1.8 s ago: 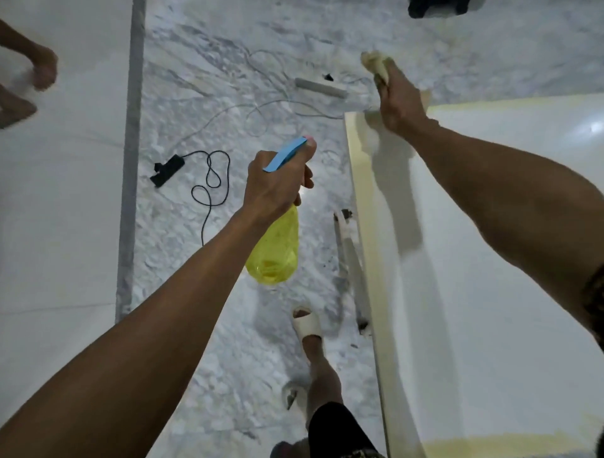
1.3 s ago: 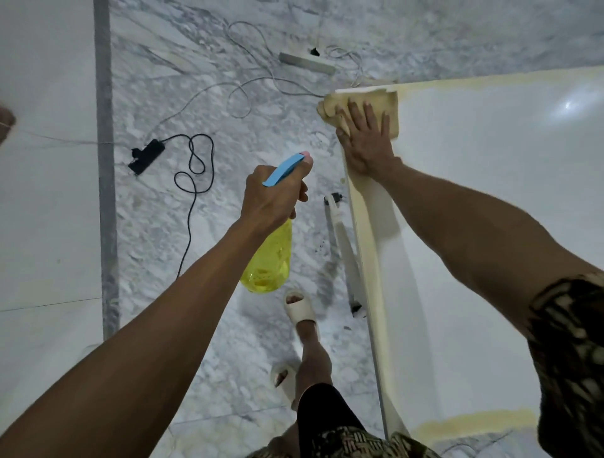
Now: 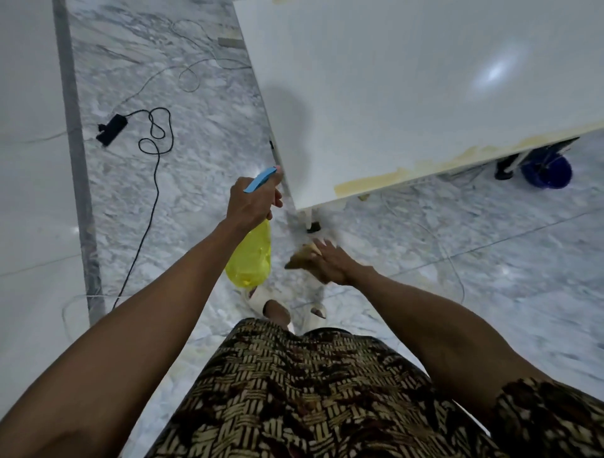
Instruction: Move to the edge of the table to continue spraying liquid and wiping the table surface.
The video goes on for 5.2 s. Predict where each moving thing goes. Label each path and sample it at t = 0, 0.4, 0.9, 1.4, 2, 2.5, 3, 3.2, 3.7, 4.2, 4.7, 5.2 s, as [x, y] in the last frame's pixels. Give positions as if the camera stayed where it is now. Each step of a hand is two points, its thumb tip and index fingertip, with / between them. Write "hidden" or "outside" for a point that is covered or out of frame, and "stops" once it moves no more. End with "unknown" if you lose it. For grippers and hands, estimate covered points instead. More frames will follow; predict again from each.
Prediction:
yellow spray bottle with blue trigger head: [252, 245] [247, 232] [155, 131] [153, 63] [171, 40] [167, 55] [167, 71] [171, 92] [191, 166] [222, 209] [269, 248] [336, 162]
folded tan cleaning cloth: [307, 260] [311, 202] [219, 64] [215, 10] outside [252, 7] [259, 33] [265, 57] [288, 128] [299, 174] [348, 215] [415, 115]
left hand: [280, 168]/[279, 198] [270, 146]/[272, 182] [179, 44]/[183, 86] outside/[173, 20] outside/[186, 8] [180, 0]/[185, 24] [181, 14]/[185, 33] [188, 31]/[191, 58] [220, 103]/[219, 131] [251, 141]/[249, 167] [304, 171]/[299, 199] [390, 83]/[381, 111]
right hand: [312, 254]/[311, 242] [319, 177]/[307, 195] [236, 36]/[215, 58] outside/[212, 1] [224, 14]/[234, 6] [232, 6]/outside [242, 41]/[254, 20] [247, 65]/[260, 44] [274, 147]/[278, 117] [288, 200]/[284, 168] [352, 202]/[344, 199] [439, 101]/[415, 98]

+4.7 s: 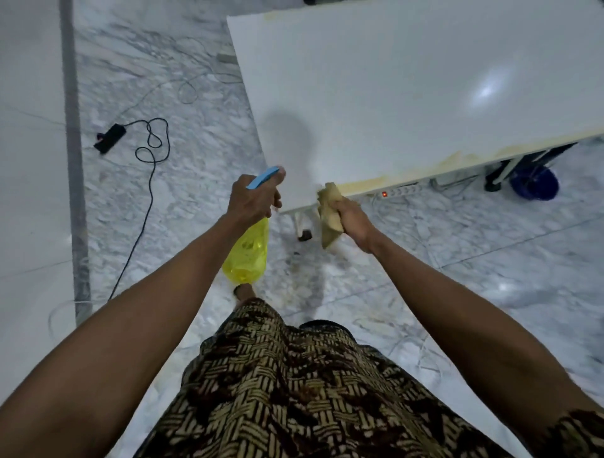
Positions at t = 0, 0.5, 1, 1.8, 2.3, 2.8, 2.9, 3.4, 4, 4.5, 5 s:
yellow spray bottle with blue trigger head: [249, 243] [315, 161] [316, 129] [363, 199] [415, 241] [465, 233] [474, 234] [542, 224] outside outside outside
folded tan cleaning cloth: [330, 214] [393, 118] [367, 76] [287, 125] [283, 189] [314, 187] [328, 185] [417, 165] [520, 138] [591, 120] outside
left hand: [283, 168]/[279, 196] [365, 86]/[358, 113] [350, 61]/[340, 86] [306, 144]/[323, 164] [347, 212]/[366, 218] [397, 207]/[417, 210] [406, 207]/[429, 211] [490, 181]/[499, 192] [587, 140]/[596, 153] outside outside
right hand: [333, 202]/[327, 200] [415, 105]/[392, 103] [379, 53]/[350, 72] [289, 117]/[277, 124] [297, 211]/[273, 202] [329, 199]/[307, 196] [344, 196]/[322, 193] [431, 178]/[411, 172] [538, 150]/[509, 146] outside/[583, 126] outside

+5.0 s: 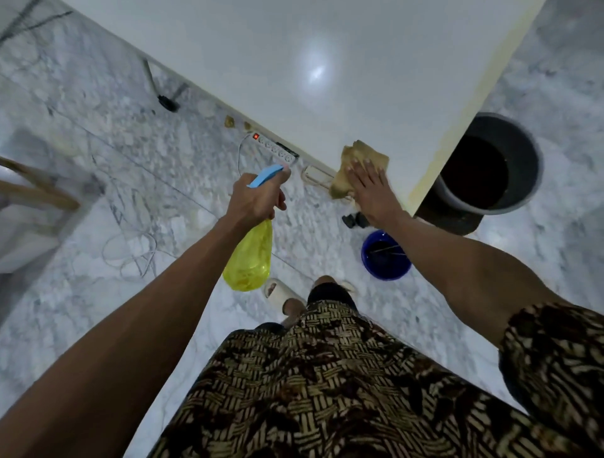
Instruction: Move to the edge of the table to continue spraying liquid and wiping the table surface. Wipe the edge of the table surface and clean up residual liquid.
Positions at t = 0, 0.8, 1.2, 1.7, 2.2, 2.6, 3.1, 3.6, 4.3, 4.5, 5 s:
yellow spray bottle with blue trigger head: [252, 247] [380, 280] [332, 249] [127, 137] outside outside outside outside [14, 66] [41, 83] [104, 101]
folded tan cleaning cloth: [359, 168] [477, 246] [394, 149] [156, 32] outside outside outside outside outside [107, 9] [172, 51]
left hand: [287, 169]/[286, 194] [427, 191]/[417, 226] [364, 146]/[363, 184] [111, 14]/[139, 67] outside outside outside outside outside/[6, 22] [15, 9]/[36, 37] [74, 20]/[97, 49]
right hand: [353, 197]/[351, 169] [487, 236]/[469, 239] [422, 131]/[390, 137] [164, 18]/[143, 32] outside outside outside outside [81, 16]/outside [109, 34]/[102, 6] [173, 74]/[167, 48]

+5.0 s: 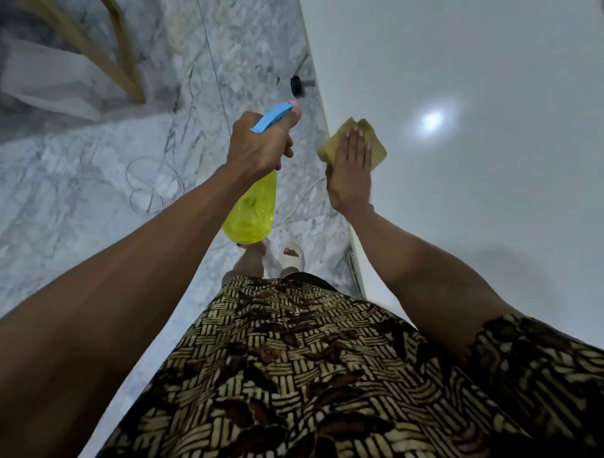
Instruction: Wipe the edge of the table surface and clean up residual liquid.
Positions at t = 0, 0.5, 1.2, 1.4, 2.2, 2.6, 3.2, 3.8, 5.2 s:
yellow spray bottle with blue trigger head: [253, 199] [285, 324] outside outside outside outside outside outside outside
folded tan cleaning cloth: [352, 146] [383, 262] [410, 386] [417, 418] outside outside outside outside outside
left hand: [298, 105]/[292, 143] [343, 246]/[333, 279] [386, 450]/outside outside outside outside outside outside outside
right hand: [334, 166]/[351, 138] [361, 276]/[383, 253] [392, 403]/[408, 378] [397, 437]/[415, 408] outside outside outside outside outside

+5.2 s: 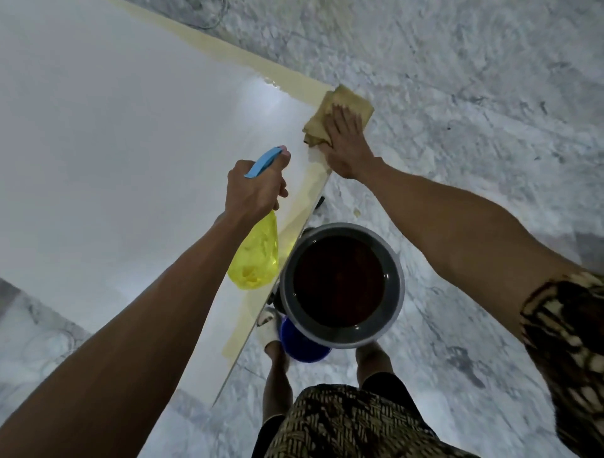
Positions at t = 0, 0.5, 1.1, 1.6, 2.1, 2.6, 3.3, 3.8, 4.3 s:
yellow spray bottle with blue trigger head: [256, 241] [194, 302] outside outside outside [226, 372] [299, 228] [295, 205] [276, 251]
folded tan cleaning cloth: [339, 115] [294, 208] [221, 345] outside [284, 368] [321, 268] [367, 97] [348, 104] [319, 163]
left hand: [285, 148]/[285, 182] [229, 214]/[233, 234] [140, 381]/[152, 404] outside [230, 414]/[231, 438] [289, 283]/[277, 300] [321, 133]/[311, 163] [327, 111]/[319, 142] [309, 155]/[302, 182]
right hand: [322, 142]/[330, 116] [271, 235]/[286, 207] [199, 380]/[213, 339] outside [329, 366]/[281, 347] [366, 258]/[327, 245] [345, 103]/[352, 98] [318, 116]/[342, 104] [294, 177]/[309, 164]

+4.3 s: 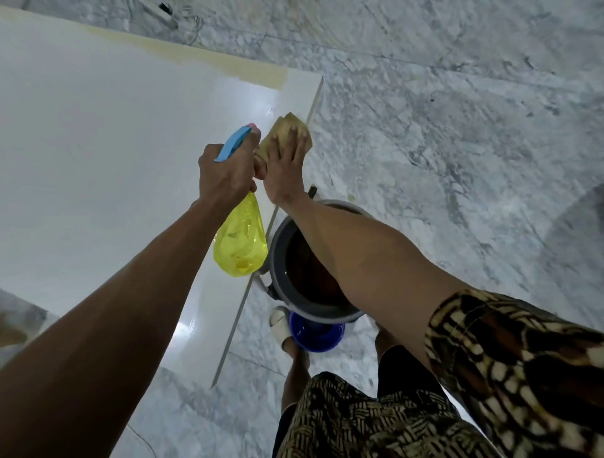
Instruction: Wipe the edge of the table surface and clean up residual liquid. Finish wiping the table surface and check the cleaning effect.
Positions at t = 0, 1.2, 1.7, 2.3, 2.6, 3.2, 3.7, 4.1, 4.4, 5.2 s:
yellow spray bottle with blue trigger head: [240, 226] outside outside outside outside [486, 207] outside outside outside outside
folded tan cleaning cloth: [283, 143] [202, 372] outside outside [603, 435] [573, 94] outside outside outside outside
left hand: [254, 127]/[256, 157] outside outside outside outside [552, 61]/[531, 124] outside outside outside outside
right hand: [259, 159]/[276, 147] [172, 403]/[200, 377] outside outside outside outside/[574, 70] outside outside outside outside

